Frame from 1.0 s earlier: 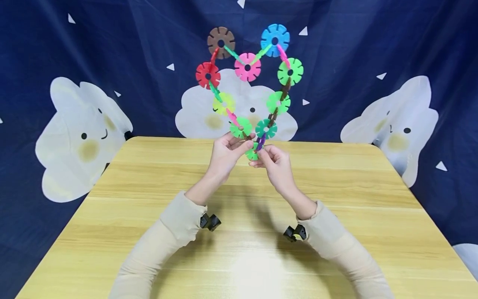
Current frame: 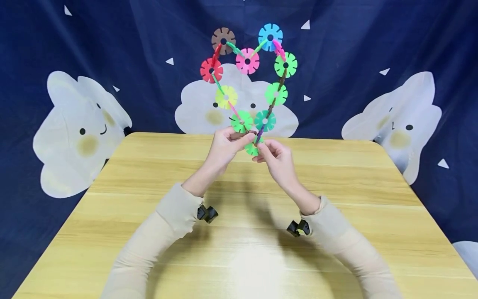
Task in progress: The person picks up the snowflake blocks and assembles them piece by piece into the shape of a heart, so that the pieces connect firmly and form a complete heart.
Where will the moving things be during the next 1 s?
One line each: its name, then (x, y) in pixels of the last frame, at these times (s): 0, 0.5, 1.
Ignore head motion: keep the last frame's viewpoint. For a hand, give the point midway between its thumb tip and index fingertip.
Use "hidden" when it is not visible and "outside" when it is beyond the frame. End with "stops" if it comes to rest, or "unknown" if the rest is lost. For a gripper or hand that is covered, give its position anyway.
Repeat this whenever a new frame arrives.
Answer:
colorful snowflake block heart: (249, 88) (257, 104) (264, 123)
left hand: (253, 132) (254, 137) (253, 144)
right hand: (256, 145) (272, 138) (272, 150)

